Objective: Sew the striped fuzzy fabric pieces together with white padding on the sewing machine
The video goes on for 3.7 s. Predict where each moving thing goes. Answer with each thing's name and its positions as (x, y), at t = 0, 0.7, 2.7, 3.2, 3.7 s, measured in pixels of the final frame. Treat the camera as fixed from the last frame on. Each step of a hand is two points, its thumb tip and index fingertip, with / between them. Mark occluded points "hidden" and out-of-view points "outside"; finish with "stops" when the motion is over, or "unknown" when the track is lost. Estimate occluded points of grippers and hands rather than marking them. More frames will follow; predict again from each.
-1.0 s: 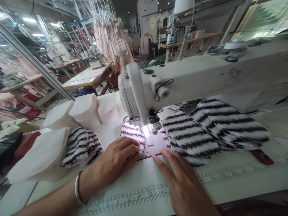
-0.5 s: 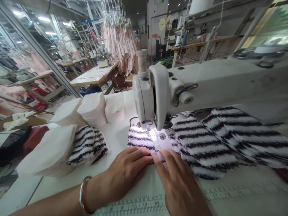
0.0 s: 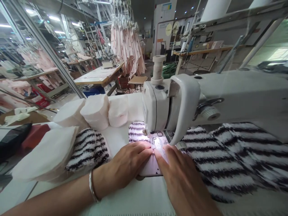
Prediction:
black-and-white striped fuzzy fabric piece: (140, 137) (136, 130) outside (140, 211) (82, 172)
left hand: (147, 159)/(156, 154) (142, 145)/(145, 148) outside outside (34, 172)/(46, 152)
right hand: (168, 164)/(154, 151) (180, 187)/(159, 165) (120, 180)/(123, 196) outside/(148, 190) (64, 184)/(89, 156)

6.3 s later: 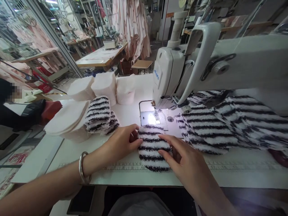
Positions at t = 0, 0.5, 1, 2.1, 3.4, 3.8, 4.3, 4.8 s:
black-and-white striped fuzzy fabric piece: (154, 148) (151, 149) (150, 148) (154, 135) (150, 119) (145, 117) (145, 121) (146, 125)
left hand: (144, 139)/(142, 137) (148, 128)/(147, 127) (148, 127)/(147, 124) (151, 131)/(158, 120) (144, 128)/(156, 122) (151, 122)/(153, 124) (149, 124)/(154, 124) (148, 122)/(152, 126)
right hand: (163, 148)/(159, 137) (167, 152)/(159, 137) (169, 149)/(163, 137) (173, 135)/(157, 123) (168, 139)/(154, 127) (176, 128)/(159, 120) (171, 134)/(157, 123) (169, 135)/(154, 124)

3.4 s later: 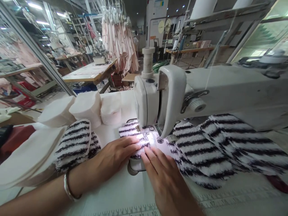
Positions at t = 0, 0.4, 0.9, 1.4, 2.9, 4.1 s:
black-and-white striped fuzzy fabric piece: (137, 143) (132, 140) (131, 145) (133, 151) (139, 148) (136, 143)
left hand: (130, 156)/(142, 148) (137, 148)/(141, 149) (135, 151)/(142, 150) (133, 150)/(139, 153) (138, 163)/(142, 163) (141, 169)/(150, 160)
right hand: (157, 169)/(142, 153) (164, 154)/(146, 144) (160, 161)/(144, 148) (159, 163)/(141, 149) (175, 184)/(151, 160) (166, 172)/(150, 156)

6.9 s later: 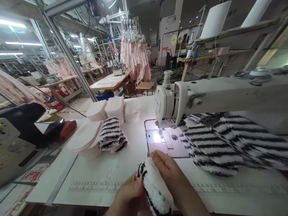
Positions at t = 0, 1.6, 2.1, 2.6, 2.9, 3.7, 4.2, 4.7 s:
black-and-white striped fuzzy fabric piece: (155, 187) (104, 125) stops
black-and-white striped fuzzy fabric piece: (209, 144) (209, 144) (209, 144) (209, 144) (207, 142) (186, 179) (156, 166) (156, 164)
white padding piece: (86, 135) (86, 135) (82, 133) (147, 154) (159, 163) (159, 163) hidden hidden

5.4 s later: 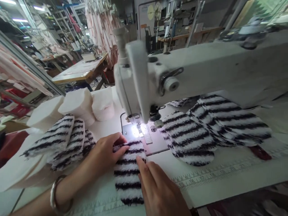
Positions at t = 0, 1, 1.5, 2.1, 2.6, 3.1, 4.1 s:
black-and-white striped fuzzy fabric piece: (130, 171) (142, 162) (142, 153) (138, 146) (135, 138) (130, 132) (132, 137)
left hand: (128, 145)/(126, 145) (133, 157)/(141, 141) (132, 148)/(139, 134) (129, 169)/(141, 165) (127, 152)/(137, 147) (128, 142)/(136, 137) (130, 140)/(135, 139)
right hand: (147, 175)/(138, 156) (151, 158)/(139, 144) (153, 150)/(138, 138) (151, 193)/(140, 170) (147, 164)/(136, 149) (154, 144)/(137, 137) (159, 142)/(140, 138)

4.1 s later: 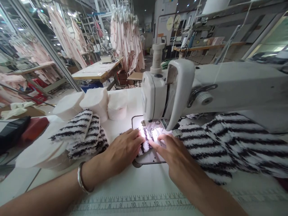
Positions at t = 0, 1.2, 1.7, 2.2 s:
left hand: (141, 143)/(146, 144) (147, 161)/(149, 158) (139, 165)/(146, 161) (148, 161)/(156, 154)
right hand: (170, 151)/(150, 143) (193, 184)/(166, 158) (168, 182)/(149, 158) (169, 164)/(154, 151)

